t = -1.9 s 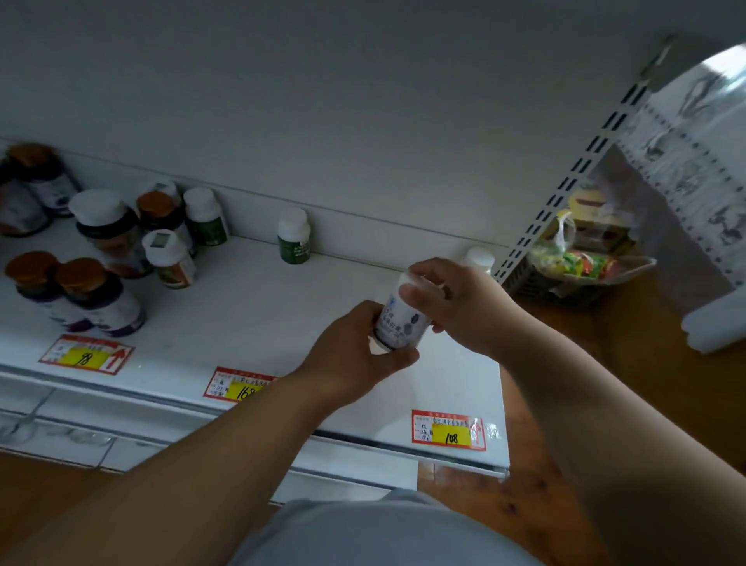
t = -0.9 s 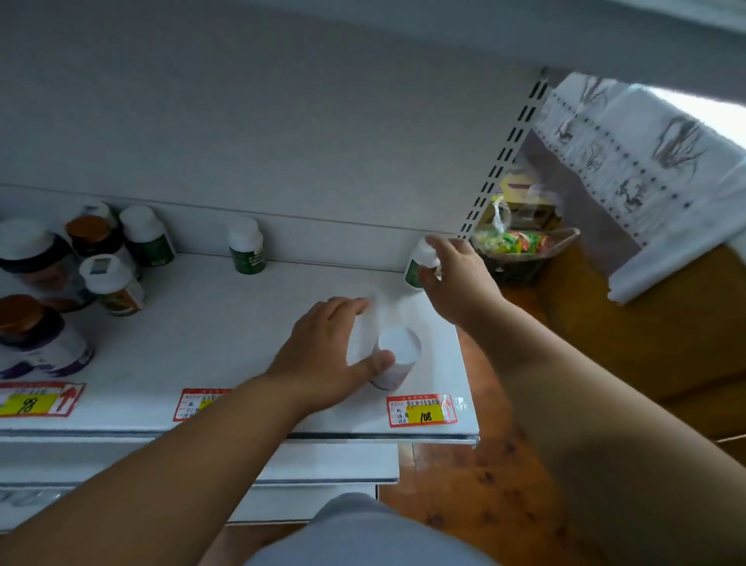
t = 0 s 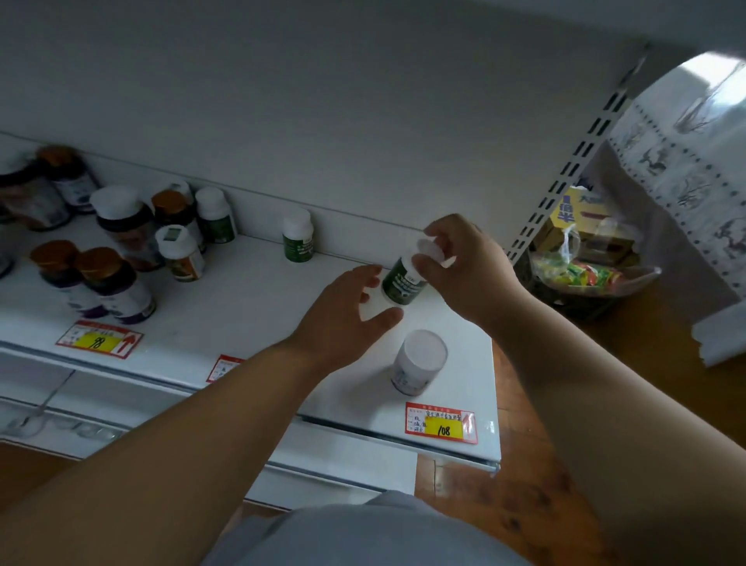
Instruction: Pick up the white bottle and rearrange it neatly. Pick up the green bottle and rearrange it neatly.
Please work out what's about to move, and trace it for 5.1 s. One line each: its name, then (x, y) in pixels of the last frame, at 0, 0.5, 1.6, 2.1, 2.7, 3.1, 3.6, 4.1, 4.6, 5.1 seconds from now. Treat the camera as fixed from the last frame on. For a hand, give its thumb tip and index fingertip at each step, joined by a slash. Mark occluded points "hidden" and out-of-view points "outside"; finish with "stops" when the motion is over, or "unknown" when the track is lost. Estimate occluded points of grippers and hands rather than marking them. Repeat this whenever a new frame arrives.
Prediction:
green-label bottle with white cap: (410, 273) (223, 311) (214, 314) (224, 318) stops
green-label bottle with white cap: (297, 236) (297, 236) (287, 246) (258, 325) (248, 337) stops
small white bottle with orange label: (181, 253) (181, 253) (181, 253) (181, 253) (181, 253) (175, 254) (190, 258) (53, 227) outside outside
left hand: (398, 308)/(382, 267) (238, 356)/(233, 309) (220, 335)/(226, 277) (221, 345)/(229, 284) (208, 341)/(196, 267) (126, 335)/(129, 290) (78, 323)/(103, 296) outside/(4, 253) outside outside
right hand: (416, 255)/(426, 235) (222, 307)/(233, 271) (279, 234)/(293, 216) (231, 337)/(251, 298) (236, 262)/(259, 266) (147, 242)/(167, 229) (151, 253)/(179, 228) (56, 204)/(33, 179) outside outside

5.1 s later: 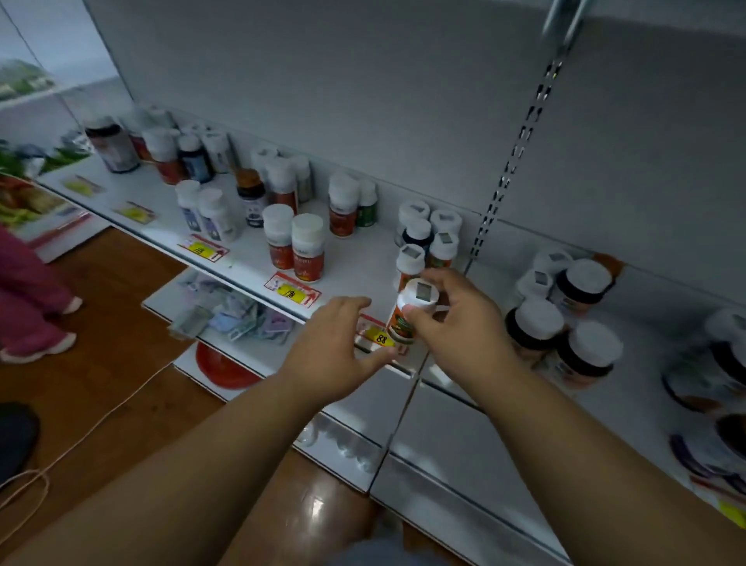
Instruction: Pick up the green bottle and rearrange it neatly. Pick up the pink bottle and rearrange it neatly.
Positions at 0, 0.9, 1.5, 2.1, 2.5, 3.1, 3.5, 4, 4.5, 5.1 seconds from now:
small white bottle with orange label: (411, 310) (364, 280) stops
small white bottle with orange label: (409, 266) (405, 263) (393, 295) stops
small white bottle with orange label: (442, 252) (442, 252) (442, 252) (440, 253) (437, 290) (420, 305) stops
dark bottle with pink label and white cap: (705, 373) (705, 373) (705, 373) (705, 373) (705, 373) (705, 373) (705, 373) (719, 369) (731, 352) (683, 382)
left hand: (397, 351)/(370, 298) (364, 297)/(371, 247) (360, 297)/(379, 259) (379, 287)/(391, 250) (394, 300)/(410, 265) (395, 298)/(405, 256) (482, 349)/(500, 316) (689, 410)/(684, 372) outside/(714, 319) (638, 380)/(632, 304)
right hand: (407, 303)/(417, 268) (397, 260)/(410, 249) (382, 299)/(403, 266) (428, 250)/(443, 238) (427, 282)/(441, 257) (426, 281)/(443, 268) (558, 325)/(576, 309) outside outside (710, 371)/(723, 320)

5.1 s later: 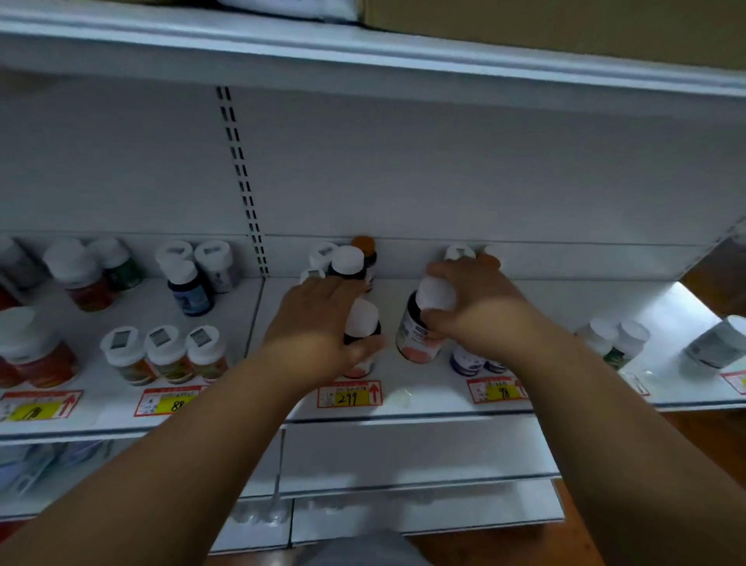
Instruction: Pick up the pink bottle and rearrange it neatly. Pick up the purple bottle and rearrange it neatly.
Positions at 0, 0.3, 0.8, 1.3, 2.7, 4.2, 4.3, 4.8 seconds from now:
green-label bottle with white cap: hidden hidden hidden hidden (516, 269) (677, 307) (707, 308) (663, 341)
dark bottle with pink label and white cap: (425, 320) (394, 343) (400, 343) stops
purple bottle with orange cap: (488, 265) (488, 265) (488, 265) (481, 282) (536, 344) hidden hidden (538, 345)
left hand: (387, 338)/(366, 277) (360, 337)/(358, 283) (375, 333)/(362, 270) (478, 301)/(456, 263) (519, 343)/(509, 301) (652, 341)/(630, 295) (649, 341)/(641, 295) (634, 345)/(611, 307)
right hand: (423, 308)/(424, 265) (386, 338)/(393, 298) (416, 284)/(425, 258) (482, 273)/(490, 262) (535, 332)/(525, 309) (682, 282)/(678, 257) (711, 286)/(711, 260) (655, 337)/(642, 310)

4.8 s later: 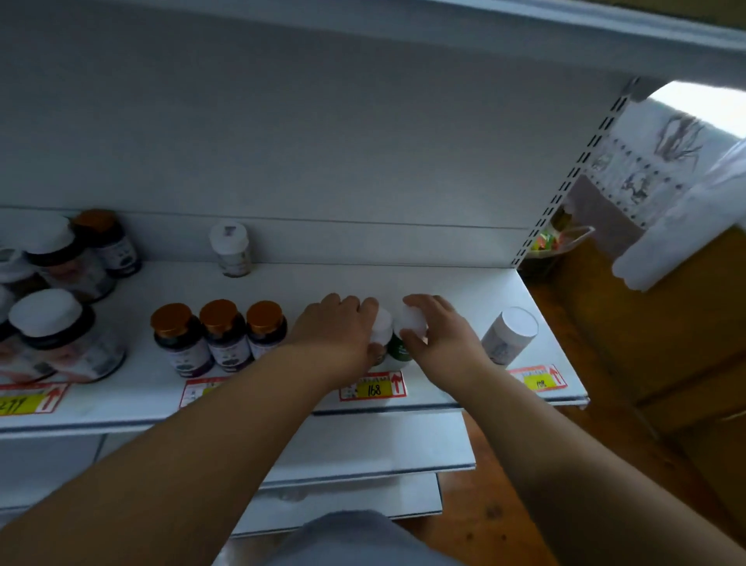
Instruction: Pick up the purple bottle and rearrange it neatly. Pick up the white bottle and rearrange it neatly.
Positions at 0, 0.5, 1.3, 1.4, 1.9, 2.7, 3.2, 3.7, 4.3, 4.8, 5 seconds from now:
white bottle with gold-striped label: (232, 249) (232, 249) (202, 238) (178, 226) (197, 271) outside hidden hidden outside outside outside
left hand: (382, 338)/(375, 295) (348, 303)/(333, 260) (129, 252)/(135, 216) (121, 246)/(125, 201) (163, 302)/(210, 274) unknown
right hand: (403, 329)/(404, 298) (364, 267)/(358, 251) (192, 218)/(217, 213) (175, 194)/(187, 202) (190, 214)/(225, 242) unknown

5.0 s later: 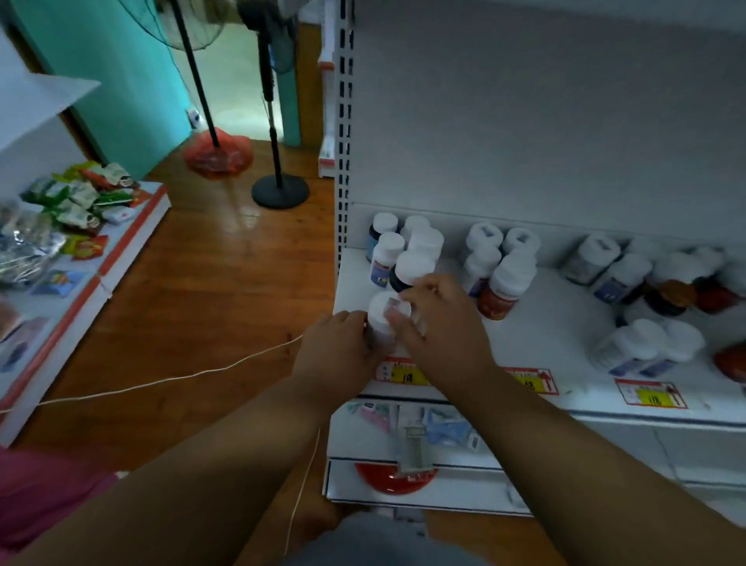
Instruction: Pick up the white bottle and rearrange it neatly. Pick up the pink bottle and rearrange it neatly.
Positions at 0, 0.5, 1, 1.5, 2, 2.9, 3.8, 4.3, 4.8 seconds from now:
white bottle with gold-striped label: (386, 321) (385, 322) (400, 334) hidden hidden hidden hidden hidden hidden
dark bottle with pink label and white cap: (410, 273) (417, 276) (569, 315) outside outside outside outside outside outside
left hand: (383, 338)/(365, 340) (395, 337)/(367, 288) (597, 380)/(560, 293) outside outside outside outside outside outside
right hand: (393, 308)/(403, 295) (414, 274)/(429, 248) (607, 263)/(636, 265) outside outside outside outside outside outside

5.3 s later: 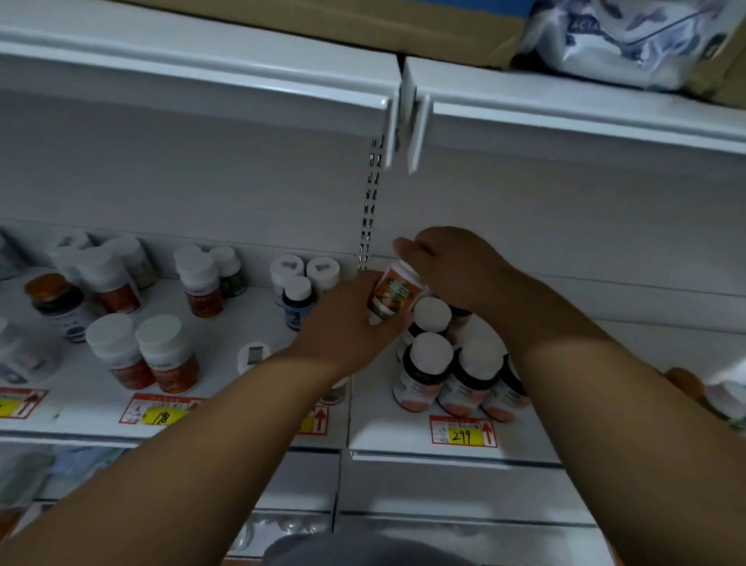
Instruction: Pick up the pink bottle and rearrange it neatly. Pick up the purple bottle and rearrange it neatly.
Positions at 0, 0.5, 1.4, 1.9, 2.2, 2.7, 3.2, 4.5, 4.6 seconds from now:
small white bottle with orange label: (395, 292) (474, 384) (282, 313) (262, 332) (265, 332) stops
dark bottle with pink label and white cap: (457, 299) (457, 299) (457, 299) (457, 299) (457, 299) (458, 304) (478, 314) (491, 321) (491, 321)
purple bottle with orange cap: (471, 275) (471, 275) (471, 275) (471, 275) (471, 275) hidden hidden (578, 313) (597, 326)
left hand: (408, 312)/(395, 289) (498, 416)/(465, 356) (266, 419)/(262, 370) (245, 419)/(258, 375) (283, 379)/(294, 342) (481, 346)/(452, 295) (508, 373)/(462, 293) (615, 340)/(600, 304) (637, 360)/(616, 320)
right hand: (395, 239)/(428, 274) (486, 341)/(481, 335) (276, 292)/(286, 266) (253, 328)/(261, 319) (307, 294)/(311, 294) (465, 298)/(462, 283) (471, 320)/(473, 300) (630, 270)/(638, 289) (660, 285)/(659, 303)

